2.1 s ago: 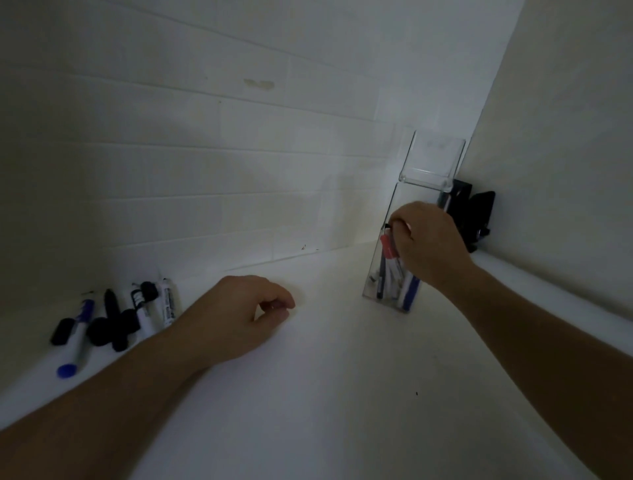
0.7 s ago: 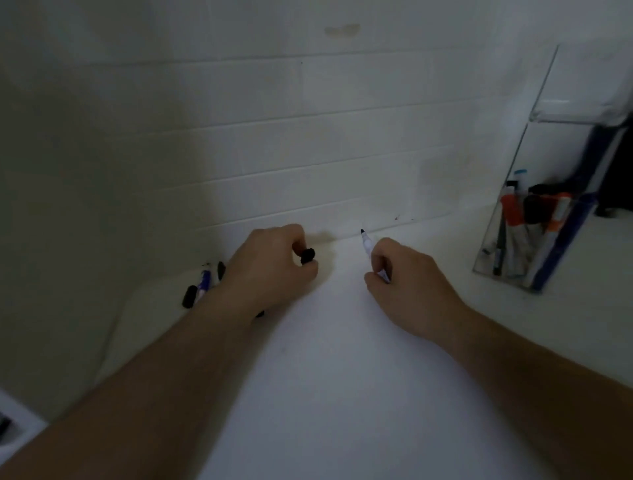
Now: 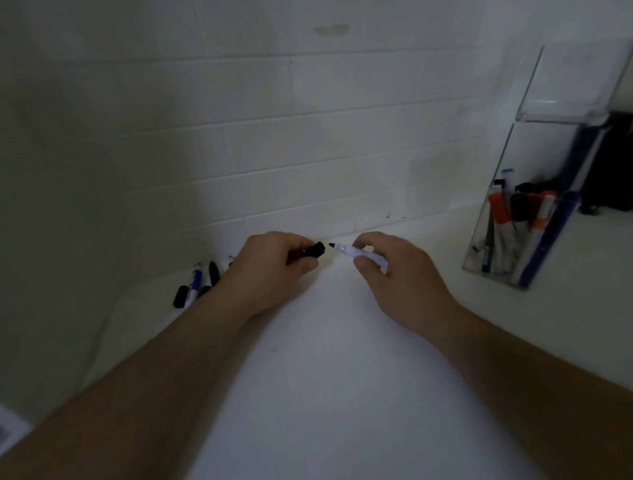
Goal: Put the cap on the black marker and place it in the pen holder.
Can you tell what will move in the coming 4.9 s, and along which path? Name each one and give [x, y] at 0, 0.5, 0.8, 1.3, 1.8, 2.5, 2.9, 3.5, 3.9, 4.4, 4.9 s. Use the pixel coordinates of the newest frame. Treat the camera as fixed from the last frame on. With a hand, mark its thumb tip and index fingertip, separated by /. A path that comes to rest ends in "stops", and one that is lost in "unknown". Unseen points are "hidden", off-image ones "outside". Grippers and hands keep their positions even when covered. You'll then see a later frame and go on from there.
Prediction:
white marker with black tip: [364, 256] [364, 264] [356, 266] [346, 270] [360, 249] [517, 146] hidden hidden hidden hidden hidden
black marker cap: [314, 250] [317, 255] [320, 263] [328, 267] [338, 247] [527, 113] hidden hidden hidden hidden hidden
white marker with black label: [232, 286] [232, 286] [232, 286] [232, 286] [232, 286] [232, 286] [232, 286] [232, 286] [223, 275] [343, 264] [364, 257]
black marker cap: [227, 290] [227, 290] [227, 290] [227, 290] [227, 290] [227, 290] [227, 290] [227, 290] [227, 290] [259, 281] [289, 273]
left hand: [314, 255]/[319, 244] [319, 257]/[328, 247] [323, 265]/[324, 264] [330, 269]/[326, 272] [349, 251]/[350, 241] [395, 316]/[428, 294] [391, 313]/[423, 295] [265, 227]/[281, 222] [221, 252]/[227, 251] [259, 289]/[256, 273] [299, 285]/[299, 270]
right hand: [357, 252]/[355, 250] [352, 264]/[346, 259] [350, 265]/[350, 266] [352, 266]/[353, 275] [358, 243]/[354, 241] [514, 144]/[520, 134] [504, 174]/[513, 176] [317, 284]/[303, 280] [243, 292]/[247, 299] [342, 270]/[360, 276] [366, 260]/[388, 269]

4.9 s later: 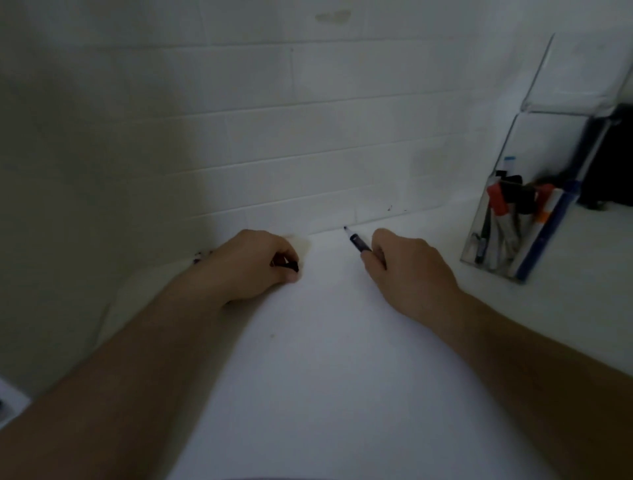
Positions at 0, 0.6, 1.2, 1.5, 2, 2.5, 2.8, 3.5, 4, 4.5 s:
white marker with black label: [362, 246] [371, 228] [369, 235] [362, 243] [356, 251] [348, 257] [351, 252] [543, 114] hidden hidden
black marker cap: [289, 263] [306, 251] [305, 240] [309, 235] [320, 250] [329, 256] [332, 250] [562, 65] hidden hidden
left hand: [298, 275]/[298, 261] [309, 264]/[313, 248] [308, 248]/[312, 238] [304, 239]/[318, 236] [321, 253]/[330, 244] [331, 258]/[320, 261] [332, 251]/[327, 254] [365, 269]/[387, 223] [376, 291]/[405, 274] [288, 221]/[301, 213]
right hand: [365, 251]/[387, 261] [376, 234]/[371, 236] [369, 241]/[367, 237] [361, 249]/[360, 240] [359, 255]/[357, 247] [355, 256]/[355, 262] [357, 253]/[351, 253] [537, 100]/[543, 91] [533, 163]/[533, 156] [379, 240]/[361, 229]

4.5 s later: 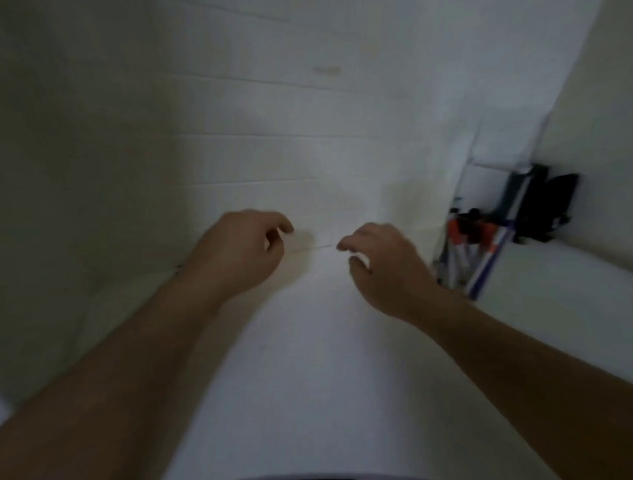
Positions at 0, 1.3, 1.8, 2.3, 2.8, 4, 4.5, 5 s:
all-black marker: hidden [358, 263] [344, 271] [345, 273] [335, 275] [488, 195] [470, 188] [472, 189]
black marker cap with clip: hidden [300, 277] [293, 274] [306, 268] [313, 274] [497, 165] [485, 157] [493, 152]
left hand: [278, 240]/[290, 233] [299, 290]/[309, 257] [288, 283]/[296, 249] [302, 268]/[315, 261] [306, 276]/[308, 278] [365, 313]/[385, 282] [362, 316]/[383, 288] [364, 314]/[384, 288]
right hand: [357, 260]/[341, 250] [350, 273]/[356, 264] [336, 272]/[329, 268] [336, 273]/[331, 270] [336, 276]/[336, 277] [483, 182]/[489, 167] [472, 168]/[480, 138] [480, 161]/[491, 125]

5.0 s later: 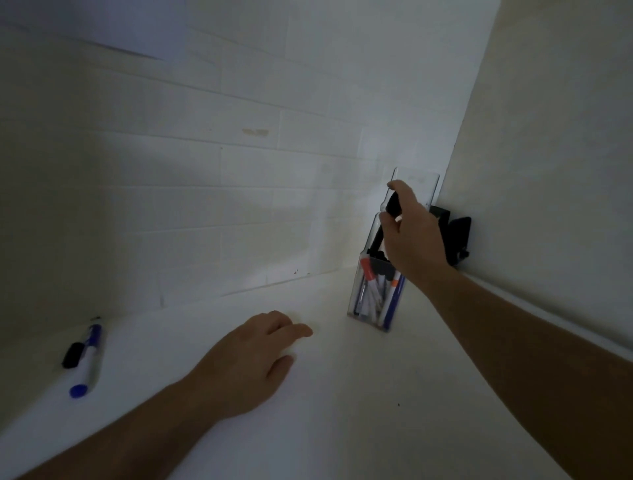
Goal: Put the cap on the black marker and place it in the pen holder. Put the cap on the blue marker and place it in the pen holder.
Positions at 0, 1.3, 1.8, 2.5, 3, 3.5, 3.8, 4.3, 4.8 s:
black marker cap with clip: [394, 205] [372, 245] stops
blue and white marker: [87, 359] [87, 359] [114, 348] [284, 299] [280, 302] [278, 303] [275, 304] [257, 323] [265, 312]
dark marker cap: [73, 355] [73, 355] [73, 355] [196, 313] [224, 318] [226, 302] [225, 302] [216, 294] [230, 306]
left hand: [292, 353]/[311, 326] [225, 294]/[241, 283] [73, 311]/[94, 304] [198, 329]/[211, 316] [226, 330]/[231, 315] [227, 319]/[236, 300] [229, 316]/[228, 304] [207, 291]/[216, 292] [226, 312]/[231, 310]
right hand: [386, 211]/[391, 184] [283, 298]/[266, 291] [97, 371]/[119, 371] [278, 314]/[297, 316] [277, 318]/[295, 319] [277, 320]/[295, 321] [272, 315]/[291, 317] [254, 330]/[252, 315] [266, 315]/[261, 308]

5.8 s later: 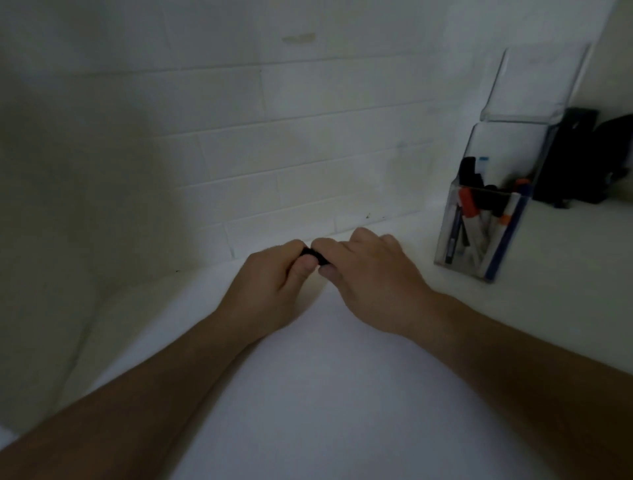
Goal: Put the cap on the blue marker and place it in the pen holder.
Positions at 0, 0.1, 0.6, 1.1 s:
blue and white marker: [327, 265] [357, 250] [516, 168] hidden
dark marker cap: [314, 255] [333, 225] [534, 131] hidden
left hand: [313, 255]/[312, 269] [315, 260]/[318, 264] [434, 287]/[430, 285] [440, 290]/[439, 292]
right hand: [323, 266]/[316, 255] [340, 236]/[330, 221] [509, 153]/[525, 109] [499, 194]/[498, 169]

